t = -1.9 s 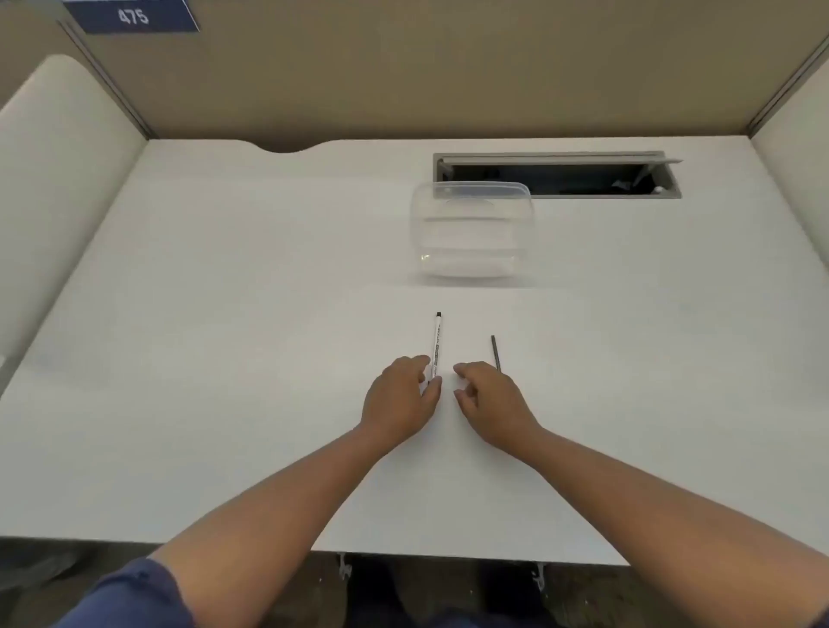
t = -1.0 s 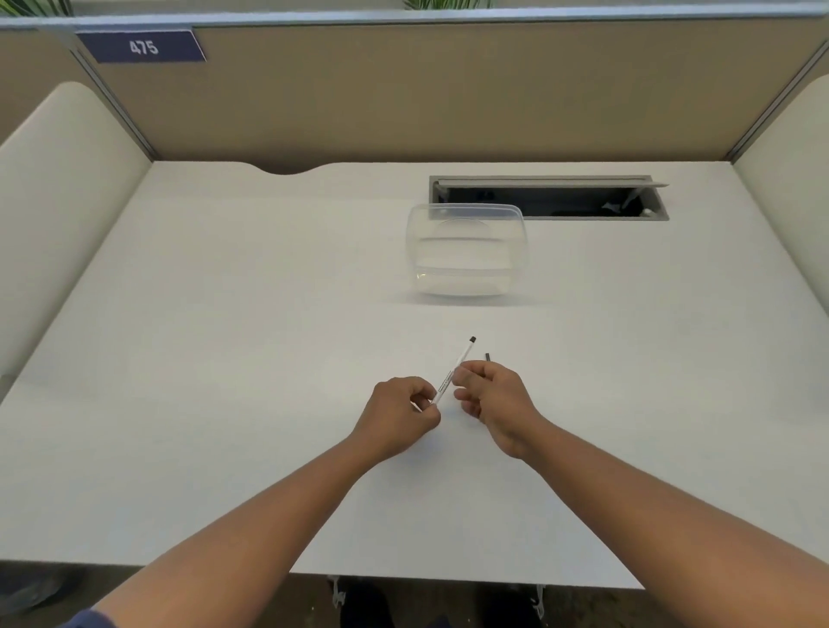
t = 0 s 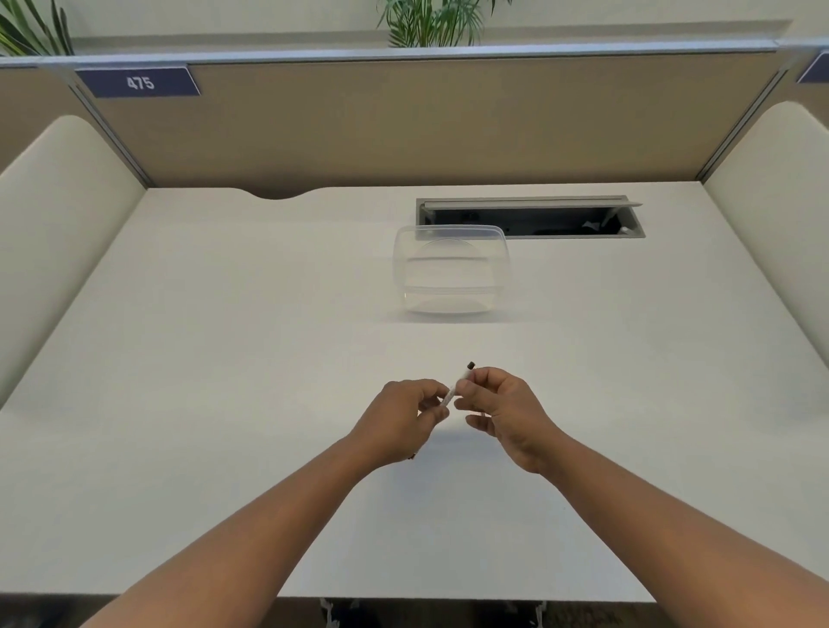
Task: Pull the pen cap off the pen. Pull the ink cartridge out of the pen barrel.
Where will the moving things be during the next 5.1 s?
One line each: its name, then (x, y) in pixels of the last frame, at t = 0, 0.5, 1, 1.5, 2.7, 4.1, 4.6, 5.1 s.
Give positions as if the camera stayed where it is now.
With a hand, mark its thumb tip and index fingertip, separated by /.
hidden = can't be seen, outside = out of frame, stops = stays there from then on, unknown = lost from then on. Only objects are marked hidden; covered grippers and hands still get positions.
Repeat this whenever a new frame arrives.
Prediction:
white pen barrel with black end: (444, 404) (456, 392) (482, 406) (485, 414) (468, 424) (419, 382) (417, 387) (418, 391)
left hand: (444, 404)/(452, 406) (438, 382)/(447, 368) (432, 411)/(425, 424) (438, 413)/(423, 427) (444, 385)/(449, 391) (464, 386)/(447, 393) (464, 387)/(437, 401) (464, 390)/(437, 404)
right hand: (459, 383)/(461, 386) (458, 396)/(453, 396) (446, 406)/(450, 409) (449, 409)/(462, 421) (453, 401)/(445, 415) (482, 381)/(478, 404) (478, 391)/(477, 397) (478, 393)/(477, 398)

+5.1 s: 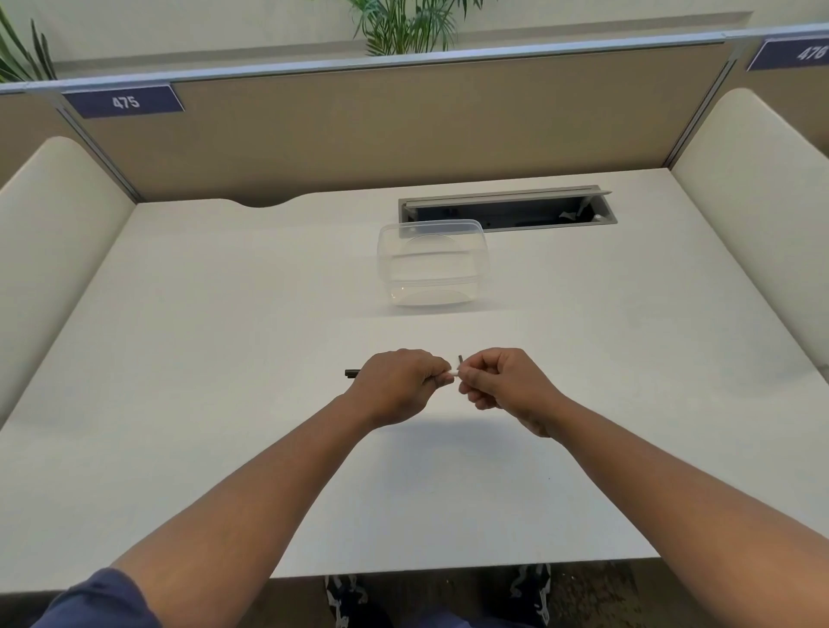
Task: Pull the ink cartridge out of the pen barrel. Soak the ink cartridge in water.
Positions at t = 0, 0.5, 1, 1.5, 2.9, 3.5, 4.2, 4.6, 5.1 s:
white pen barrel with black end: (404, 374) (404, 375) (405, 375) (404, 376) (395, 380) (397, 373) (427, 371) (423, 364) (422, 352)
left hand: (447, 371)/(422, 386) (446, 372)/(421, 386) (451, 372)/(431, 387) (452, 374)/(437, 389) (434, 363)/(426, 378) (435, 355)/(429, 371) (430, 366)/(439, 351) (425, 354)/(422, 327) (422, 335)/(425, 317)
right hand: (460, 372)/(459, 378) (461, 371)/(460, 381) (463, 379)/(464, 378) (465, 379)/(463, 387) (499, 374)/(506, 377) (497, 371)/(507, 377) (448, 369)/(448, 369) (438, 371)/(437, 372) (433, 372)/(428, 364)

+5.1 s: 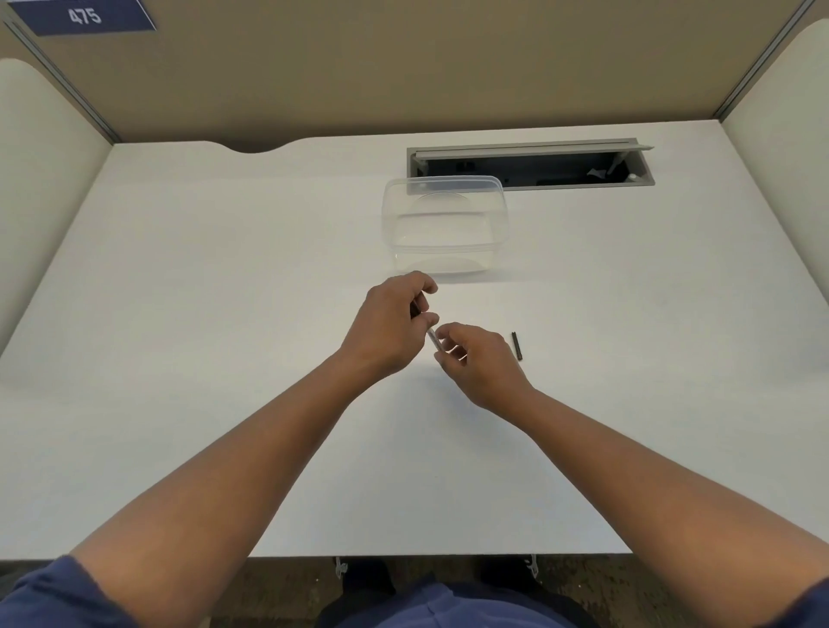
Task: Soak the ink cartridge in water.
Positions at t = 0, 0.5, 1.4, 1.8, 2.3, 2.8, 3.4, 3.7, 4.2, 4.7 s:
white pen barrel with black end: (430, 331) (478, 324) (465, 330) (467, 329) (471, 330) (471, 329) (473, 319) (473, 313) (473, 316) (420, 311)
left hand: (431, 314)/(435, 294) (426, 345)/(419, 310) (416, 410)/(417, 315) (416, 409)/(417, 313) (415, 409)/(418, 313) (416, 408)/(418, 312) (416, 409)/(418, 312) (420, 404)/(415, 315) (461, 350)/(466, 345) (444, 348)/(447, 340)
right hand: (441, 353)/(436, 343) (465, 339)/(464, 339) (460, 333)/(462, 337) (463, 336)/(464, 337) (464, 339)/(464, 341) (464, 337)/(463, 338) (465, 322)/(468, 324) (466, 317)/(468, 318) (463, 324)/(466, 321) (463, 354)/(458, 338)

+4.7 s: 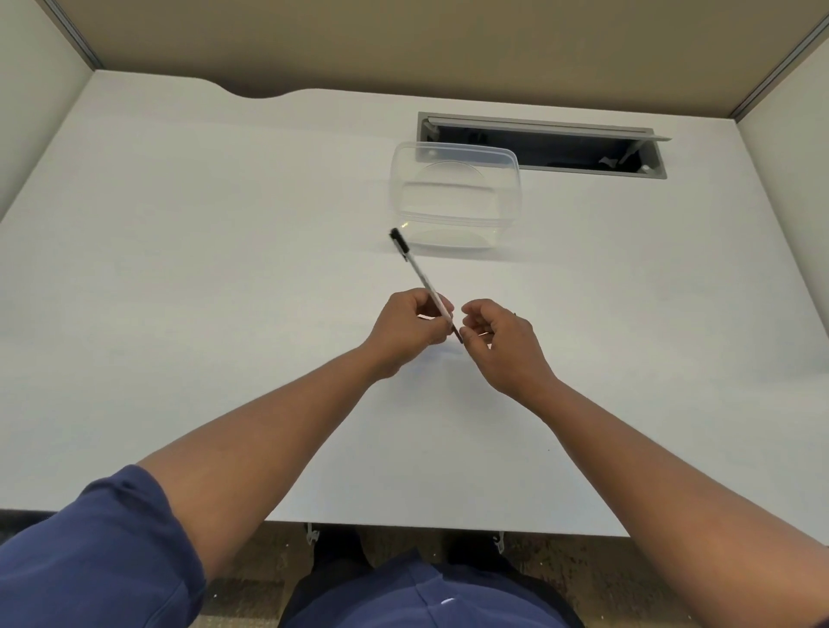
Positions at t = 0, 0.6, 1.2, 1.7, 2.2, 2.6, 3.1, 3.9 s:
white pen barrel with black end: (425, 282) (411, 295) (405, 313) (399, 320) (394, 322) (397, 317) (402, 297) (406, 288)
thin dark ink cartridge: (459, 337) hidden hidden (467, 339) (473, 334) (474, 286) (458, 194) (440, 210)
left hand: (446, 322)/(449, 314) (453, 330)/(448, 324) (436, 336)/(442, 324) (429, 325)/(441, 325) (423, 325)/(431, 325) (405, 322)/(439, 303) (406, 297)/(442, 280) (412, 289)/(442, 275)
right hand: (466, 330)/(462, 313) (456, 336)/(449, 336) (461, 334)/(460, 341) (463, 341)/(460, 338) (481, 334)/(474, 338) (477, 290)/(471, 286) (465, 195)/(454, 202) (455, 217)/(443, 217)

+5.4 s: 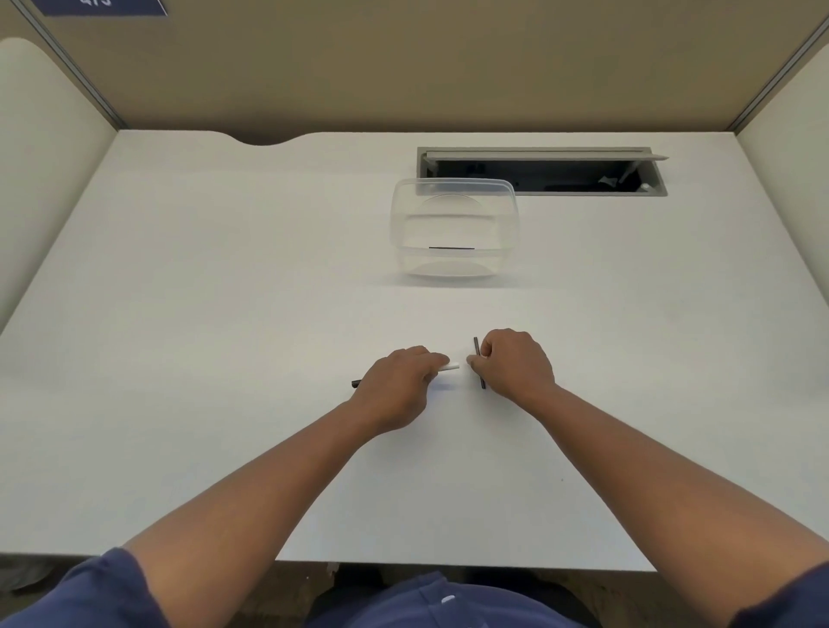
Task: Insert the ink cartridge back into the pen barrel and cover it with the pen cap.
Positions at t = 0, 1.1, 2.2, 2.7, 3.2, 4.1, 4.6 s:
white pen barrel with black end: (405, 375) (424, 363) (427, 365) (426, 366) (428, 365) (426, 351) (422, 349)
black pen cap: hidden hidden hidden hidden (522, 355) (500, 332) (483, 331)
thin dark ink cartridge: (479, 363) (494, 326) hidden hidden hidden hidden hidden
left hand: (421, 372)/(440, 370) (438, 357)/(451, 356) (443, 359)/(456, 356) (442, 358)/(457, 353) (445, 357)/(458, 356) (444, 348)/(456, 344) (440, 343)/(456, 336)
right hand: (480, 359)/(491, 367) (495, 331)/(497, 332) (474, 346)/(475, 336) (494, 353)/(493, 345) (524, 371)/(529, 361) (513, 348)/(515, 345) (501, 341)/(493, 336)

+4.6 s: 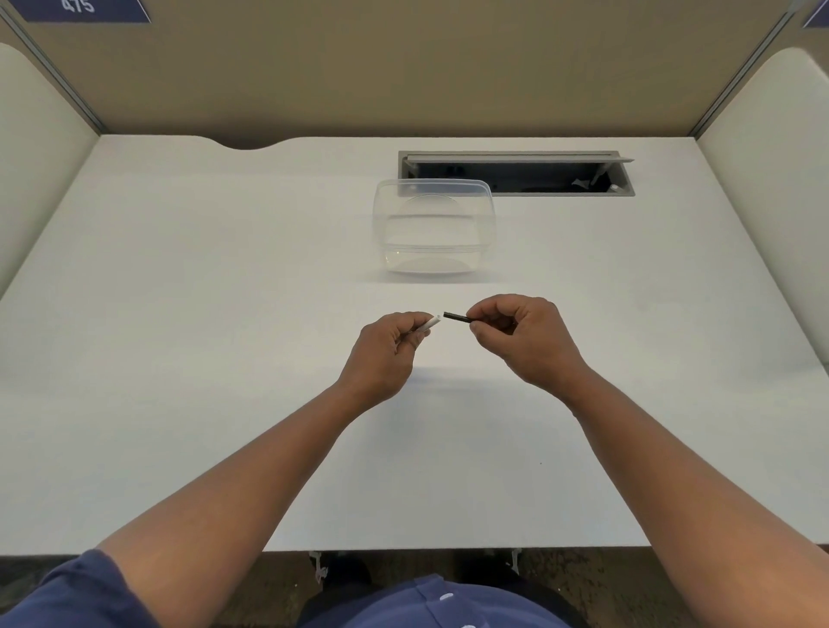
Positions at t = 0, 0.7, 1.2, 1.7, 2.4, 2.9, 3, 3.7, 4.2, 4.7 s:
white pen barrel with black end: (403, 338) (401, 344) (401, 346) (399, 346) (397, 352) (399, 353) (398, 354) (401, 351) (400, 352) (400, 358)
black pen cap: (460, 317) (466, 327) (467, 333) (462, 337) (460, 341) (462, 343) (462, 344) (464, 340) (463, 344) (462, 348)
left hand: (421, 331)/(436, 325) (425, 338)/(441, 328) (436, 338)/(451, 333) (438, 338)/(449, 341) (443, 339)/(446, 353) (449, 341)/(452, 357) (448, 340)/(452, 357) (453, 341)/(458, 356) (447, 342)/(453, 364) (449, 347)/(452, 368)
right hand: (477, 327)/(470, 322) (480, 328)/(467, 325) (469, 339)/(461, 333) (465, 337)/(461, 342) (463, 337)/(463, 352) (468, 343)/(465, 350) (468, 343)/(467, 353) (469, 346)/(460, 341) (468, 342)/(462, 348) (467, 347)/(460, 356)

